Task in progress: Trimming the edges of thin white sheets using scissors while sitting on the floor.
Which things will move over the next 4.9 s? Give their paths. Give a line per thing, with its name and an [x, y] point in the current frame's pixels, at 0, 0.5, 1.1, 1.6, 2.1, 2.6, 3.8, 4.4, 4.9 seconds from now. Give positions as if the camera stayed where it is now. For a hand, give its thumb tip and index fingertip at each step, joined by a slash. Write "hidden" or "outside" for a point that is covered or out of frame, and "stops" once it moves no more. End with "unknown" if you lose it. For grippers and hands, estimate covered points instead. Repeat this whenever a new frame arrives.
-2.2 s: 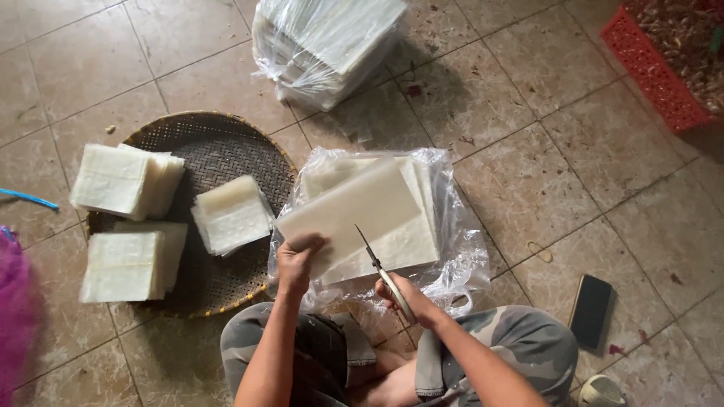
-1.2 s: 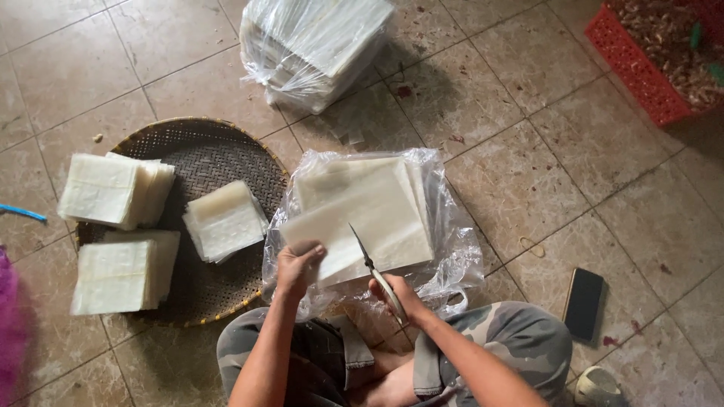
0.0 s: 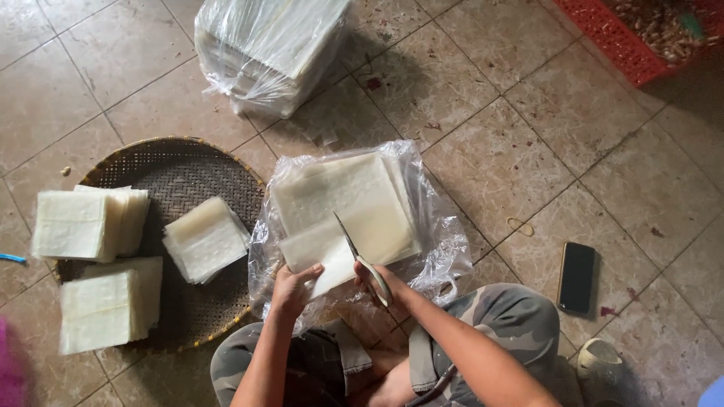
metal scissors: [358, 257] [356, 250] [400, 224] [388, 223] [397, 223] stops
rectangular white sheet: [342, 243] [342, 243] [362, 230] [365, 226] [231, 229] [200, 234] [199, 243] stops
large square white sheet: hidden hidden [331, 215] [331, 215] [331, 215] [331, 215] [342, 219] [360, 213] [344, 223]
left hand: [320, 265]/[311, 261] [317, 264]/[308, 261] [370, 238]/[350, 234] [362, 231]/[339, 234] [227, 243]/[218, 241] [198, 244]/[164, 247] [346, 255]/[308, 234] [334, 248]/[329, 234] [315, 258]/[311, 248]
right hand: [356, 260]/[358, 283] [352, 259]/[363, 283] [400, 235]/[405, 240] [394, 242]/[402, 242] [400, 243]/[408, 242] [394, 237]/[406, 238] [405, 242]/[410, 239] stops

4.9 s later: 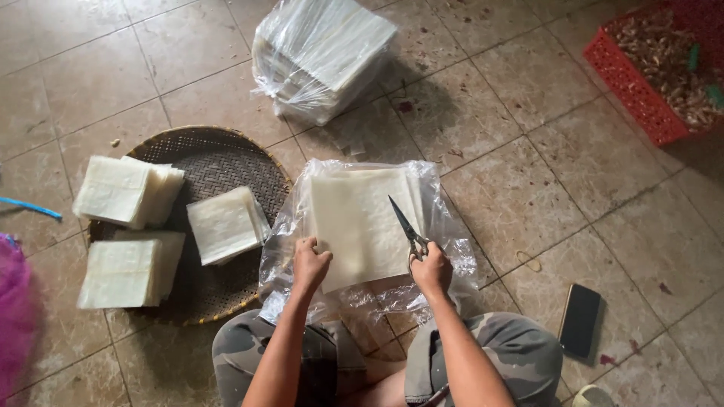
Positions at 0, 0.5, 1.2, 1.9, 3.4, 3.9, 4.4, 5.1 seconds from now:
metal scissors: [411, 233] [411, 235] [388, 288] [380, 282] [384, 276] [386, 276] [385, 260] [385, 248]
large square white sheet: [362, 227] [361, 226] [316, 189] [339, 197] [372, 219] [373, 227] [376, 238] [373, 244]
left hand: [328, 258]/[326, 248] [337, 255]/[331, 246] [294, 232]/[289, 219] [313, 244]/[307, 231] [338, 259]/[332, 248] [340, 262]/[334, 253] [340, 268]/[333, 260] [339, 272]/[331, 266]
right hand: [414, 257]/[421, 256] [414, 256]/[421, 256] [395, 304]/[383, 310] [389, 298]/[374, 303] [380, 289]/[382, 303] [378, 283]/[383, 307] [383, 263]/[382, 294] [380, 250]/[379, 284]

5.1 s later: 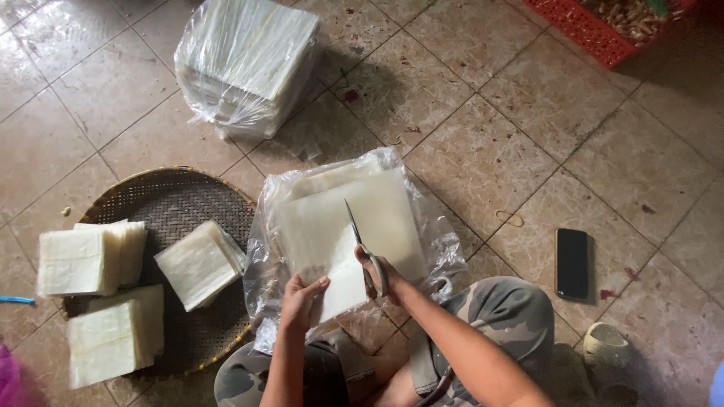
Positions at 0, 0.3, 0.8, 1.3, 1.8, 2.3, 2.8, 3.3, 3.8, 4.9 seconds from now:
metal scissors: [361, 243] [355, 244] [355, 231] [362, 216] [385, 217] [394, 256] [363, 278] [363, 277] [363, 279] [351, 265]
large square white sheet: [348, 242] [343, 243] [330, 258] [333, 264] [335, 258] [295, 234] [319, 235] [325, 235] [327, 238] [335, 256]
left hand: [325, 276]/[316, 272] [322, 277]/[314, 272] [330, 284]/[321, 275] [333, 288]/[324, 276] [324, 313]/[327, 302] [288, 279]/[278, 273] [299, 274]/[291, 272] [304, 275]/[297, 273] [310, 278]/[299, 275] [320, 286]/[309, 285]
right hand: [356, 246]/[364, 280] [350, 251]/[361, 278] [348, 233]/[355, 258] [348, 247]/[362, 251] [358, 255]/[365, 251] [389, 260]/[388, 279] [361, 305]/[370, 303] [355, 302]/[369, 304] [359, 305]/[384, 312] [346, 267]/[361, 295]

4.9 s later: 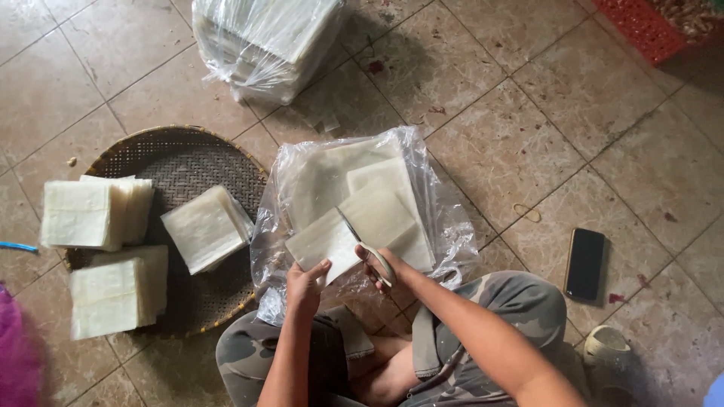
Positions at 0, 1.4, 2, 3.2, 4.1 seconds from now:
metal scissors: [362, 242] [381, 209] [399, 198] [406, 200] [392, 228]
large square white sheet: [345, 232] [363, 220] [213, 223] [198, 227] [198, 227]
white half sheet: [396, 209] [396, 209] [396, 209] [384, 225] [358, 239]
left hand: [327, 259]/[315, 258] [358, 222]/[335, 229] [218, 236]/[205, 229] [369, 258]/[349, 242] [346, 257]/[335, 270]
right hand: [357, 243]/[368, 273] [392, 231]/[400, 225] [396, 222]/[412, 220] [413, 226]/[417, 226] [373, 258]/[387, 258]

